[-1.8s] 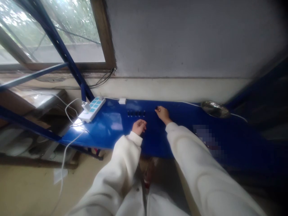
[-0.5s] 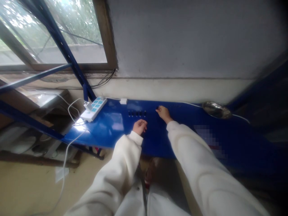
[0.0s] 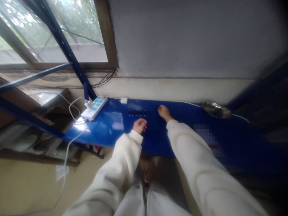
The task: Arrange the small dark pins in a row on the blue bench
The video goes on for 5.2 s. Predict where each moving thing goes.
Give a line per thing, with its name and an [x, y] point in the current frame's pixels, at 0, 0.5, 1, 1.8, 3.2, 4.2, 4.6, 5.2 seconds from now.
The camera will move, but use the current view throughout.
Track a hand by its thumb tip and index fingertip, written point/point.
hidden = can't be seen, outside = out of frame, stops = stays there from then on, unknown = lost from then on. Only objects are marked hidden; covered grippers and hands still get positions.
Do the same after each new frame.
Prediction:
small dark pin: [145, 113] [145, 113] [145, 113] [147, 121] [149, 120] [147, 121] [146, 121] [145, 123]
right hand: [159, 110]/[158, 109] [156, 114]/[157, 112] [144, 116]/[146, 114] [148, 123]/[147, 122] [156, 119]/[153, 118] [149, 122]/[148, 121] [147, 124]/[146, 123] [145, 126]/[145, 126]

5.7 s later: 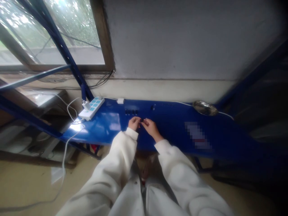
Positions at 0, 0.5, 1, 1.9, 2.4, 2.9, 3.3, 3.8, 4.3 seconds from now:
small dark pin: [142, 121] [150, 112] [152, 110] stops
left hand: [140, 119]/[140, 119] [140, 120]/[141, 120] [141, 120]/[142, 120] [141, 120]/[142, 121] [141, 120]/[142, 121] [141, 120]/[142, 121] [140, 120]/[141, 119] [140, 117]/[136, 107] [138, 115]/[138, 109]
right hand: [142, 123]/[142, 123] [149, 114]/[150, 114] [152, 112]/[152, 112] [154, 113]/[154, 113] [153, 112]/[154, 114] [153, 112]/[154, 112] [154, 114]/[155, 112] [152, 117]/[151, 116] [151, 117]/[150, 117]

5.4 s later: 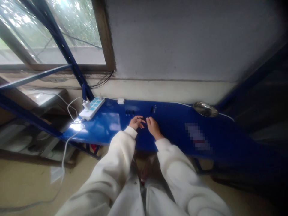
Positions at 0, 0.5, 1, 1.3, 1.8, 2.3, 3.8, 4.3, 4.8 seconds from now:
small dark pin: [144, 119] [144, 119] [145, 118] [145, 118] [143, 118] [143, 120] [154, 113] stops
left hand: [142, 119]/[143, 118] [142, 118]/[142, 118] [140, 116]/[140, 117] [144, 119]/[142, 119] [142, 119]/[143, 118] [143, 119]/[143, 117] [142, 119]/[143, 119] [141, 119]/[143, 119] [140, 119]/[138, 113]
right hand: [147, 119]/[147, 122] [148, 119]/[147, 122] [153, 117]/[151, 121] [150, 117]/[149, 120] [144, 122]/[144, 122] [144, 122]/[143, 123] [153, 115]/[154, 115] [154, 116]/[155, 116] [150, 118]/[148, 116]

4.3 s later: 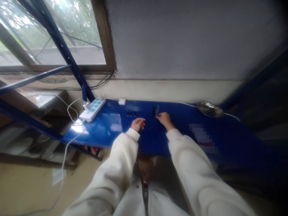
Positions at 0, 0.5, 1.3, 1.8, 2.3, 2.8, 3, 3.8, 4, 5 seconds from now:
small dark pin: [135, 113] [135, 113] [134, 113] [144, 119] [146, 122] [147, 122] [147, 121] [145, 121] [145, 122] [152, 120]
left hand: [143, 120]/[145, 120] [142, 120]/[140, 114] [137, 115]/[136, 112] [141, 118]/[142, 118] [145, 122]/[145, 121] [143, 119]/[143, 121] [142, 119]/[142, 120] [146, 122]/[143, 122] [146, 122]/[144, 122] [143, 121]/[142, 121]
right hand: [157, 117]/[157, 116] [153, 119]/[151, 117] [152, 120]/[150, 120] [151, 120]/[149, 120] [150, 121]/[149, 124] [151, 121]/[149, 124] [151, 120]/[150, 124] [147, 125]/[146, 123] [147, 125]/[145, 123] [151, 120]/[150, 121]

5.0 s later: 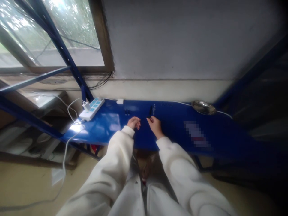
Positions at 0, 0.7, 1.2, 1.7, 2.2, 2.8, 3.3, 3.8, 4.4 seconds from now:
small dark pin: [129, 112] [129, 112] [129, 112] [129, 112] [129, 112] [129, 112] [128, 111] [138, 117] [144, 120]
left hand: [140, 119]/[139, 120] [140, 119]/[139, 120] [139, 118]/[139, 120] [139, 119]/[139, 119] [139, 119]/[139, 119] [135, 117]/[132, 111] [133, 116]/[129, 108] [138, 116]/[138, 114] [143, 120]/[142, 118]
right hand: [148, 118]/[148, 119] [150, 116]/[150, 118] [151, 116]/[153, 119] [152, 116]/[154, 117] [154, 117]/[156, 116] [154, 118]/[154, 118] [154, 119]/[154, 118] [152, 118]/[152, 117] [147, 120]/[146, 123]

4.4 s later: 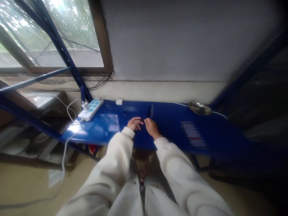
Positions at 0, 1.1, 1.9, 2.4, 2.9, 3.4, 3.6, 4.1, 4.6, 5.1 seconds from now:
left hand: [141, 120]/[140, 119] [138, 120]/[140, 125] [138, 120]/[139, 125] [138, 119]/[139, 124] [138, 119]/[138, 124] [138, 117]/[138, 119] [139, 118]/[139, 121] [137, 117]/[139, 124] [135, 117]/[137, 123] [135, 116]/[137, 122]

